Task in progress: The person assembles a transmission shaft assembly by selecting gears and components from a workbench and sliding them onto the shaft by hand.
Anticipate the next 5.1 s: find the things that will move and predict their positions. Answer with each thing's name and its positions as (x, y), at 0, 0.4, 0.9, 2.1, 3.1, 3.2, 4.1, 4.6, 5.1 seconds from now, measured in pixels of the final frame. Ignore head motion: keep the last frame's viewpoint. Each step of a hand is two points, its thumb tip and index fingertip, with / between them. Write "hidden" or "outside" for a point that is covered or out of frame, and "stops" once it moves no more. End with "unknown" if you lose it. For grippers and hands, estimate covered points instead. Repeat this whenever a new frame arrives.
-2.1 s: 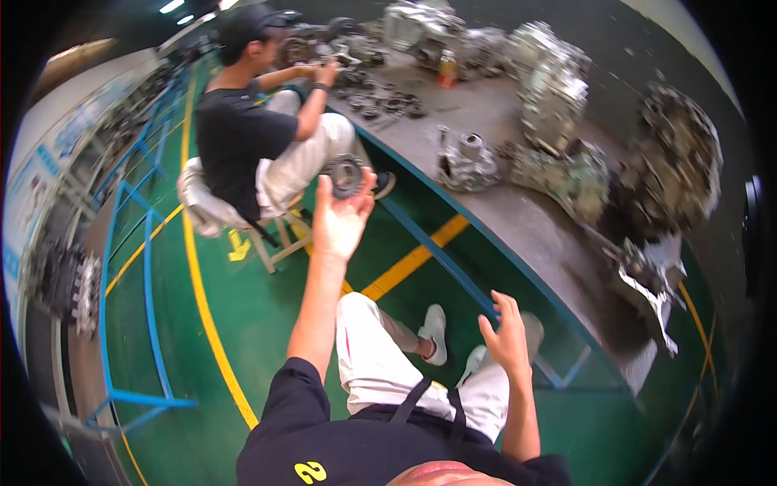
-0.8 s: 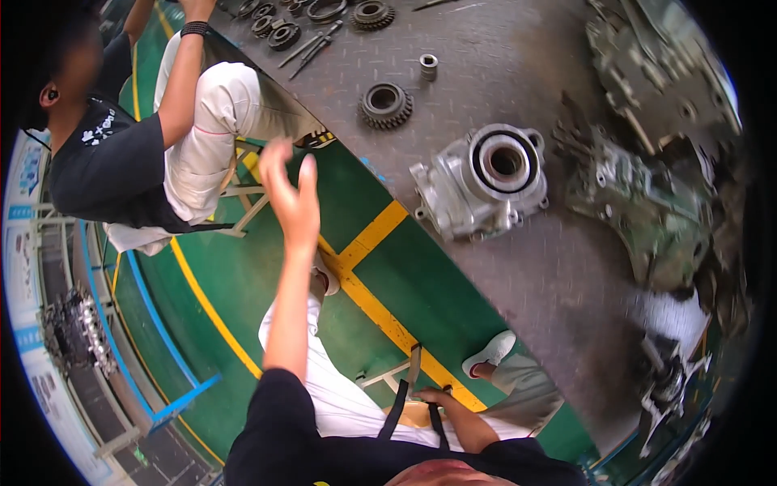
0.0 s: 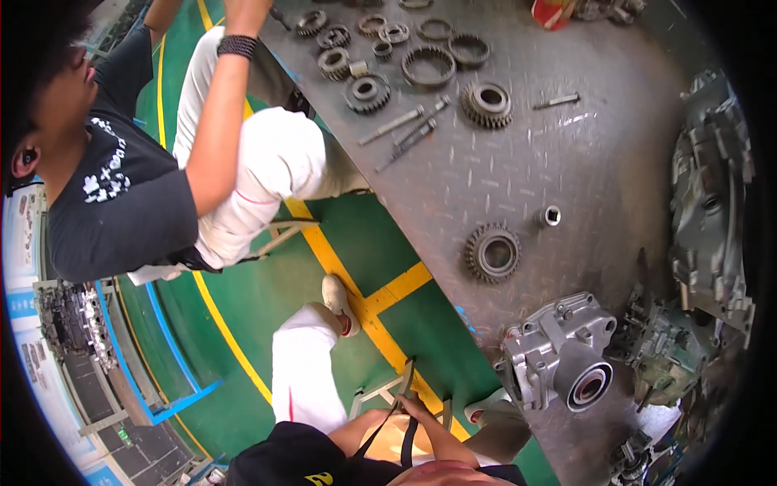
long splined steel shaft: hidden hidden hidden outside outside outside (149, 171) (163, 192) (229, 147)
stool with wooden seat: (407, 442) (391, 345) (400, 337) (364, 336) stops
left hand: (423, 381)/(421, 386) (400, 315)/(398, 319) (410, 288)/(414, 276) (352, 266)/(356, 253) (338, 236)/(341, 226) (329, 237)/(331, 227) (206, 229)/(235, 165) (96, 185)/(139, 154) (171, 92)/(211, 35)
right hand: (394, 394)/(412, 387) (403, 293)/(408, 295) (439, 327)/(445, 321) (553, 338)/(558, 321) outside outside (199, 178)/(274, 171) (169, 190)/(195, 159) (215, 106)/(238, 166)

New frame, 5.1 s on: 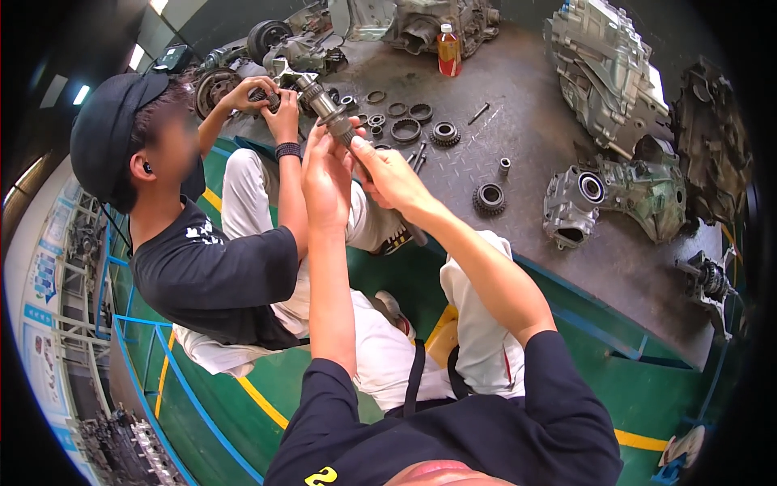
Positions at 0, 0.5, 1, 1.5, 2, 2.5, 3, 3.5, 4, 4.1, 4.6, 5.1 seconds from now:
large dark helical gear: (489, 199) (489, 199) (489, 199) (489, 199) (497, 186) (476, 58) (439, 74) (449, 169) (442, 182) (444, 183) (439, 186) (437, 189)
long splined steel shaft: (362, 158) (448, 99) (451, 122) (428, 132) (439, 126) (444, 130) (450, 138) (459, 118) (454, 121) (464, 122) (447, 124) (438, 134)
left hand: (327, 135)/(335, 114) (374, 161)/(340, 150) (463, 180)/(455, 173) (456, 181)/(445, 181) (458, 183)/(447, 182) (458, 186)/(445, 186) (460, 185)/(448, 182) (463, 182)/(444, 163) (457, 191)/(459, 181) (456, 197)/(458, 183) (449, 199)/(453, 183) (441, 201)/(444, 195)
right hand: (356, 139)/(358, 176) (414, 136)/(448, 104) (453, 167)/(449, 156) (474, 188)/(485, 159) (486, 194)/(502, 184) (504, 42)/(470, 53) (433, 101)/(447, 53) (452, 189)/(458, 160) (447, 201)/(446, 165) (448, 203)/(449, 168) (441, 206)/(442, 168) (438, 210)/(442, 168)

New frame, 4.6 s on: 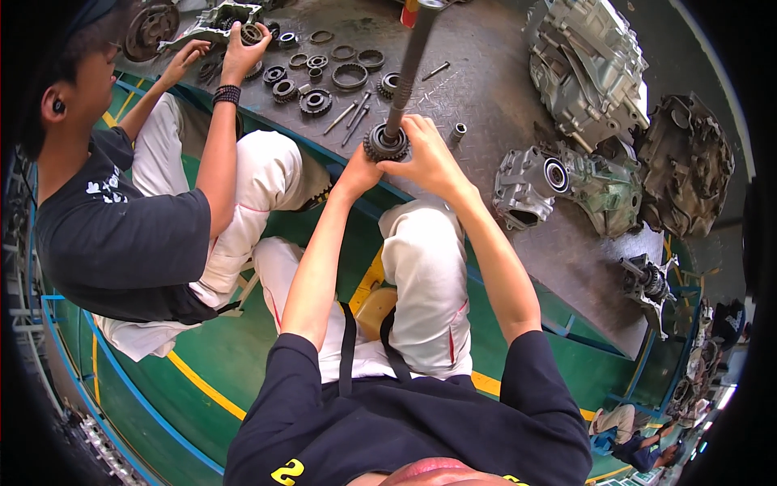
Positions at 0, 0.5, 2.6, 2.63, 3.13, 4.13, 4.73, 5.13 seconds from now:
large dark helical gear: (387, 143) (384, 147) (383, 146) (384, 146) (384, 144) (385, 135) (385, 16) (455, 53)
long splined steel shaft: (407, 75) (393, 86) (391, 82) (390, 82) (382, 73) (388, 82) (374, 104) (377, 83)
left hand: (393, 158)/(399, 141) (384, 160)/(388, 153) (388, 170)/(395, 154) (388, 170)/(395, 154) (390, 167)/(396, 151) (391, 161)/(396, 151) (391, 156)/(389, 140) (392, 151)/(392, 134)
right hand: (386, 167)/(393, 123) (383, 170)/(394, 124) (380, 164)/(397, 122) (381, 164)/(397, 122) (380, 162)/(395, 122) (375, 153)/(400, 114) (365, 51)/outside (436, 65)/(464, 46)

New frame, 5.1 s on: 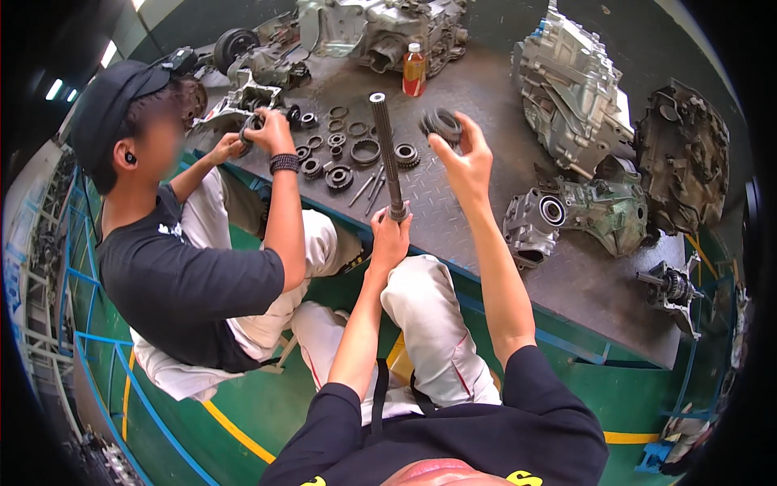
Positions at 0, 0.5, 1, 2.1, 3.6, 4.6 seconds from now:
large dark helical gear: (442, 126) (418, 195) (411, 192) (418, 191) stops
long splined steel shaft: (388, 158) (378, 167) (363, 169) (337, 190) (413, 162) (379, 178)
right hand: (428, 140)/(450, 117) (414, 204)/(427, 179) (406, 185)/(422, 156) (416, 209)/(426, 172) (421, 209)/(426, 171) (407, 168)/(412, 151)

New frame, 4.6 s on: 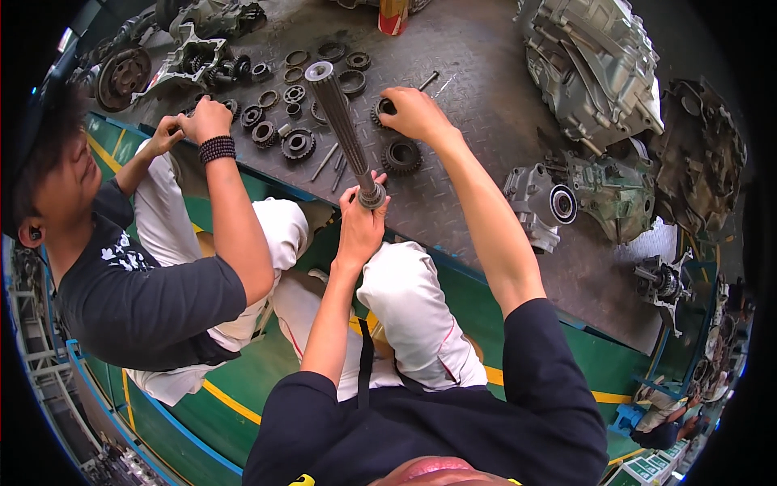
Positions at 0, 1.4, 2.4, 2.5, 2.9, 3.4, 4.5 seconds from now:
large dark helical gear: (402, 157) (654, 310) (650, 430) (645, 449) (622, 466) (644, 449) hidden
long splined steel shaft: (347, 139) (275, 116) (294, 135) (304, 127) (314, 87) (591, 170) (604, 303)
left hand: (387, 198)/(383, 180) (318, 106)/(315, 108) (349, 188)/(355, 182) (351, 190)/(356, 188) (375, 188)/(371, 192) (547, 225)/(531, 242) (596, 269)/(564, 301)
right hand: (383, 121)/(389, 99) (647, 306)/(663, 308) (651, 418)/(651, 433) (646, 435)/(644, 450) (628, 457)/(620, 468) (648, 440)/(642, 453) (606, 400)/(616, 405)

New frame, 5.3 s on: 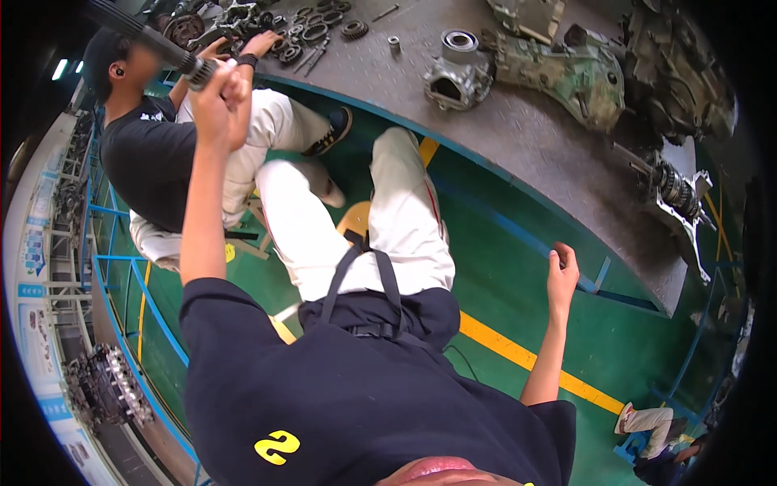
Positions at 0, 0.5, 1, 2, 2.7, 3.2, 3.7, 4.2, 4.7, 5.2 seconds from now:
long splined steel shaft: (155, 44) (301, 27) (325, 10) (330, 12) (311, 25) (311, 18) (312, 34) (321, 34) (316, 29) (316, 30)
small steel gear: hidden hidden hidden hidden (255, 17) outside outside (307, 8) (321, 44) (330, 56)
left hand: (228, 65)/(226, 68) (302, 87)/(298, 101) (346, 63)/(342, 70) (275, 31)/(268, 30) (260, 22)/(257, 14) outside outside (315, 18)/outside (330, 56)/(306, 3) (338, 69)/(313, 20)
right hand: (555, 252)/(558, 244) (456, 134)/(453, 115) (273, 10)/(279, 14) (310, 19)/(318, 25) (306, 46)/(314, 45) (314, 51)/(317, 42) (316, 68)/(330, 39) (316, 74)/(335, 53) (314, 77)/(343, 52) (319, 79)/(348, 53)

